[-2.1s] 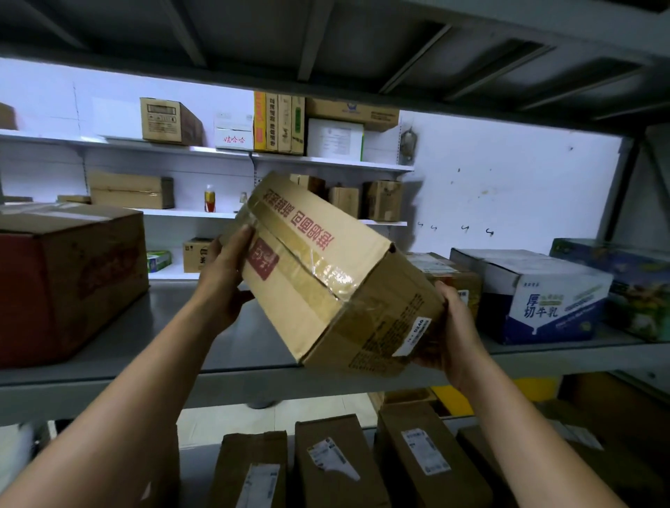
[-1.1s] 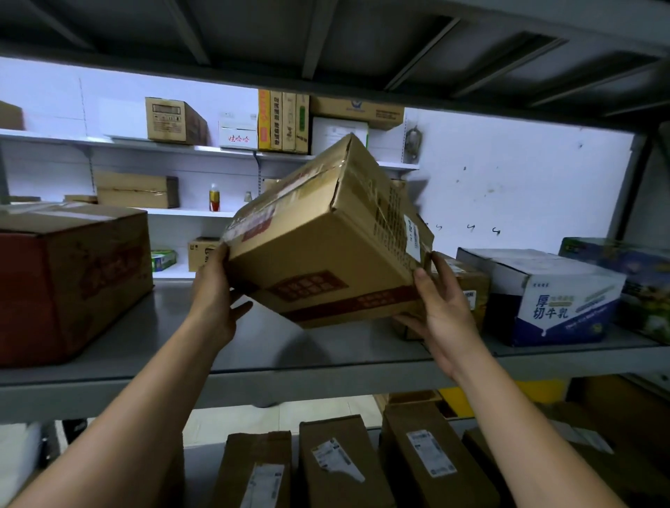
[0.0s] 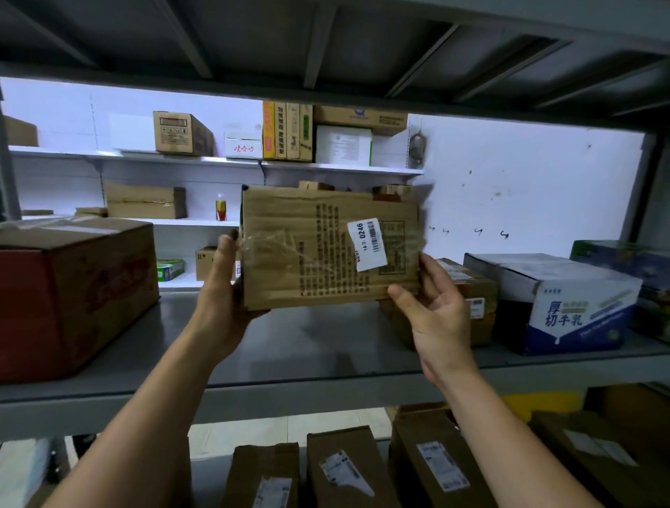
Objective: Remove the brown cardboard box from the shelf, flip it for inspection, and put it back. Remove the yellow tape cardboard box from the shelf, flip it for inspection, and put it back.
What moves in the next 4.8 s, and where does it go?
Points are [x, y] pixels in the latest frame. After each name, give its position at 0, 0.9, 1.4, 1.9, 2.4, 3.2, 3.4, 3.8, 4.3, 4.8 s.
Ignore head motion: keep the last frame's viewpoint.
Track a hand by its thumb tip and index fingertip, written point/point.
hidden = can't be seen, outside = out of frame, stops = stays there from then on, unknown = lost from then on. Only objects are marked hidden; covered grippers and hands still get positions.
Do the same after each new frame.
brown cardboard box with red print: [331, 247] [302, 252] [311, 249] [295, 249] [289, 297] [298, 303] stops
cardboard box with yellow tape: [466, 302] [466, 302] [466, 302] [466, 302] [466, 302] [466, 302] [466, 302] [466, 302] [535, 307] [540, 307]
left hand: [249, 235]/[272, 233] [185, 264]/[228, 262] [204, 276]/[237, 275] [192, 263]/[225, 263] [231, 289]/[242, 293] [248, 313]/[231, 291] [254, 299]/[233, 269] [361, 290]/[350, 258] [436, 277]/[417, 269] [432, 283]/[424, 287]
right hand: [389, 292]/[412, 253] [417, 265]/[416, 263] [410, 258]/[400, 263] [409, 283]/[406, 271] [354, 312]/[350, 290] [352, 339]/[358, 306] [380, 328]/[385, 301] [460, 312]/[461, 293] [489, 305]/[493, 286] [480, 308]/[487, 294]

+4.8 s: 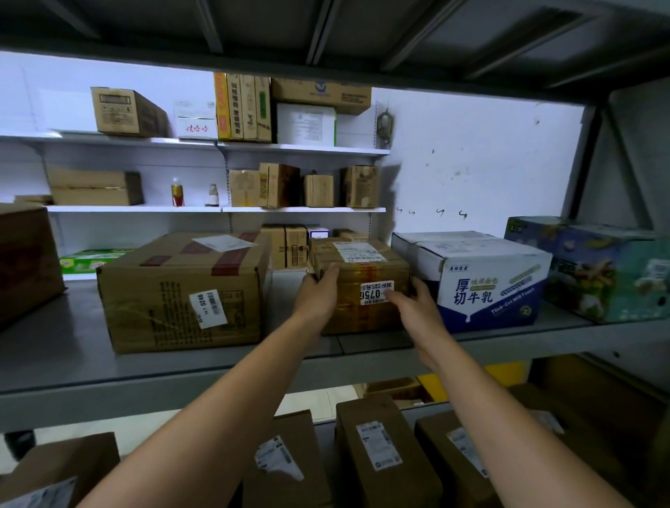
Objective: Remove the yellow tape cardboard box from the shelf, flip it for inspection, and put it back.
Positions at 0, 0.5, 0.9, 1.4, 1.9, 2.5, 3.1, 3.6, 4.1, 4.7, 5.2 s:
cardboard box with yellow tape: [359, 285] [375, 306] [361, 270] [368, 286] [348, 312] [367, 296] [373, 290] [355, 295] [367, 278] [369, 248] [372, 268]
left hand: [335, 263]/[334, 269] [337, 287]/[333, 280] [329, 337]/[311, 292] [311, 333]/[300, 271] [331, 328]/[306, 257] [310, 314]/[302, 281] [304, 296]/[303, 256] [312, 273]/[305, 228] [317, 258]/[311, 208] [303, 261]/[293, 235] [311, 276]/[301, 240]
right hand: [384, 288]/[399, 274] [414, 281]/[416, 286] [413, 294]/[421, 277] [432, 318]/[426, 292] [420, 340]/[411, 318] [444, 311]/[400, 307] [459, 288]/[408, 283] [467, 266]/[404, 269] [448, 281]/[416, 266] [494, 291]/[438, 283] [477, 287]/[443, 278]

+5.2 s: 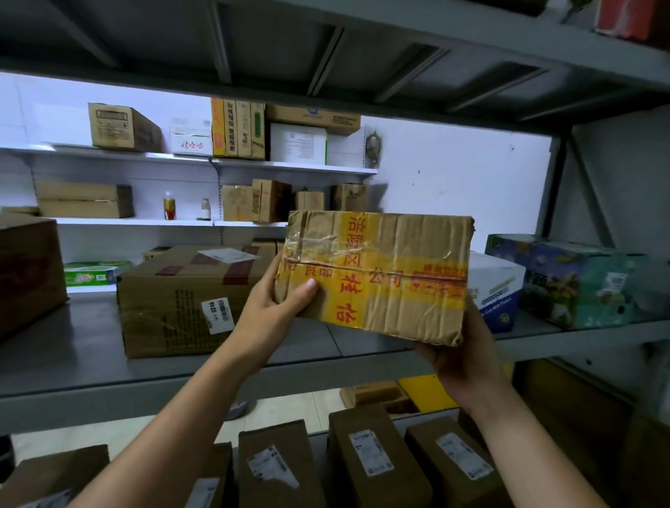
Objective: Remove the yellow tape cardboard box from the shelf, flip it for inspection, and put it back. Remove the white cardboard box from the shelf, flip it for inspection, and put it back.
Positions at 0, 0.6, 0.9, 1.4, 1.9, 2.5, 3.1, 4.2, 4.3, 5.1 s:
cardboard box with yellow tape: [375, 275] [380, 290] [360, 286] [342, 292] stops
white and blue milk toast box: [495, 291] [495, 291] [495, 291] [495, 291] [495, 291] [495, 291] [463, 271] [549, 269] [584, 263] outside
left hand: [320, 283]/[310, 252] [345, 293]/[337, 268] [334, 300]/[330, 262] [317, 304]/[314, 272] [324, 306]/[296, 265] [408, 307]/[399, 275] [433, 266]/[401, 253] [458, 269]/[441, 255] [467, 277]/[444, 249] [475, 287]/[480, 274]
right hand: [461, 293]/[431, 286] [407, 301]/[419, 287] [387, 309]/[396, 286] [373, 312]/[382, 295] [369, 324]/[368, 298] [462, 318]/[458, 310] [518, 285]/[521, 286] [561, 281]/[545, 287] [579, 277]/[561, 284] [625, 299]/[599, 301]

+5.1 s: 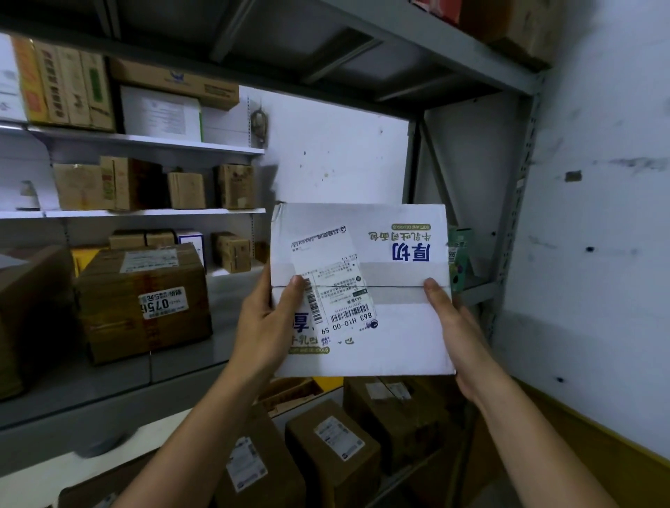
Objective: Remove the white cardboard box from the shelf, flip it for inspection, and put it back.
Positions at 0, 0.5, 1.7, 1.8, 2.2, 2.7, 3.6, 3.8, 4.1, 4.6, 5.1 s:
white and blue milk toast box: [361, 290] [358, 293] [353, 280] [350, 275] [348, 276] [355, 273] [317, 237] [318, 235] [303, 228] [334, 275] [327, 288]
left hand: [298, 280]/[303, 263] [295, 282]/[299, 267] [262, 265]/[291, 285] [252, 263]/[285, 279] [252, 265]/[290, 279] [280, 257]/[272, 226] [240, 248]/[254, 259] [238, 246]/[251, 259] [236, 250]/[244, 249] [272, 272]/[270, 258] [274, 284]/[267, 266]
right hand: [430, 279]/[417, 280] [426, 284]/[408, 288] [448, 290]/[417, 295] [453, 285]/[421, 280] [402, 288]/[396, 274] [409, 265]/[400, 270] [401, 265]/[402, 234] [406, 268]/[398, 236] [408, 255]/[395, 249] [403, 272]/[393, 276] [366, 302]/[383, 286]

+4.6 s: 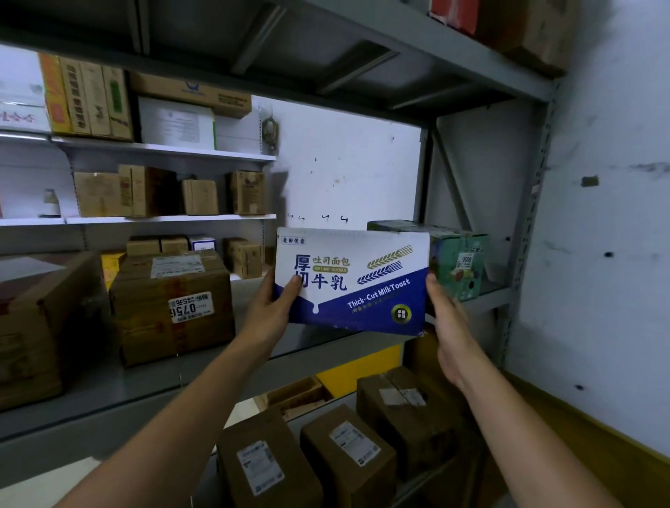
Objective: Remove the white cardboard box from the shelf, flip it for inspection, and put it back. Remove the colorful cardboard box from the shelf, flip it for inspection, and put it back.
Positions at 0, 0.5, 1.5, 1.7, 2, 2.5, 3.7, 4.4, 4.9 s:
white and blue milk toast box: [353, 281] [345, 294] [322, 281] [321, 281] [318, 279] [311, 282] stops
colorful vegetable-print box: [448, 257] [448, 257] [448, 257] [448, 257] [448, 257] [448, 257] [484, 247] [522, 256] [522, 276]
left hand: [295, 277]/[292, 264] [295, 289]/[287, 271] [300, 280]/[290, 252] [295, 278]/[287, 251] [296, 275]/[287, 250] [338, 279]/[338, 249] [454, 264]/[417, 257] [456, 289]/[440, 272] [480, 338]/[469, 307]
right hand: [424, 278]/[412, 282] [387, 307]/[403, 291] [317, 340]/[315, 313] [317, 346]/[317, 320] [323, 354]/[318, 330] [369, 314]/[365, 302] [467, 254]/[484, 258] [530, 245]/[498, 263] [572, 272]/[551, 287]

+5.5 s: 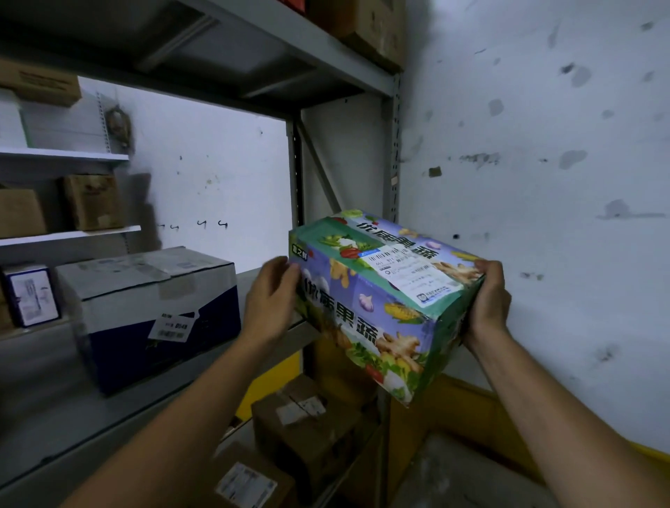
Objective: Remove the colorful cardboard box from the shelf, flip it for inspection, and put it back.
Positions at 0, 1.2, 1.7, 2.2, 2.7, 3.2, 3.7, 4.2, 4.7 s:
colorful vegetable-print box: [385, 302] [370, 266] [385, 254] [383, 259] [366, 264] [375, 236] [409, 218] [363, 221] [385, 238]
left hand: [293, 262]/[287, 255] [301, 264]/[289, 248] [322, 271]/[297, 240] [313, 267]/[297, 244] [294, 252]/[289, 260] [289, 251]/[307, 279] [381, 242]/[339, 211] [329, 244]/[319, 232] [288, 250]/[315, 258]
right hand: [472, 263]/[453, 272] [436, 257]/[430, 247] [452, 261]/[448, 245] [485, 246]/[458, 254] [475, 242]/[455, 244] [481, 247]/[451, 253] [457, 244]/[470, 241] [464, 245]/[452, 233] [469, 258]/[467, 254]

